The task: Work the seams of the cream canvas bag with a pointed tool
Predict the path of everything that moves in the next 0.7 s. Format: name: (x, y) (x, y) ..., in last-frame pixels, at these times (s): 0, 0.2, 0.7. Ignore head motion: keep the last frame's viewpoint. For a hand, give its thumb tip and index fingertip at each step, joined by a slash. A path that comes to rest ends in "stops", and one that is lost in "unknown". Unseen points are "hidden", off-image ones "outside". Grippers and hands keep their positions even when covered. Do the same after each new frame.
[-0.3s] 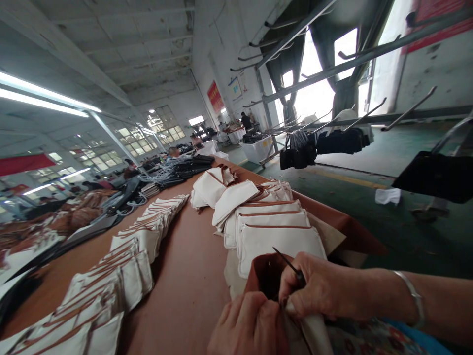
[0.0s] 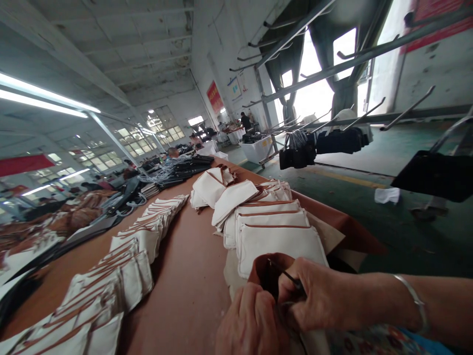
left hand: (259, 307)/(273, 319) (263, 307)/(276, 320) (287, 311)/(278, 316)
right hand: (286, 330)/(298, 327) (294, 329)/(303, 323) (292, 313)/(294, 308)

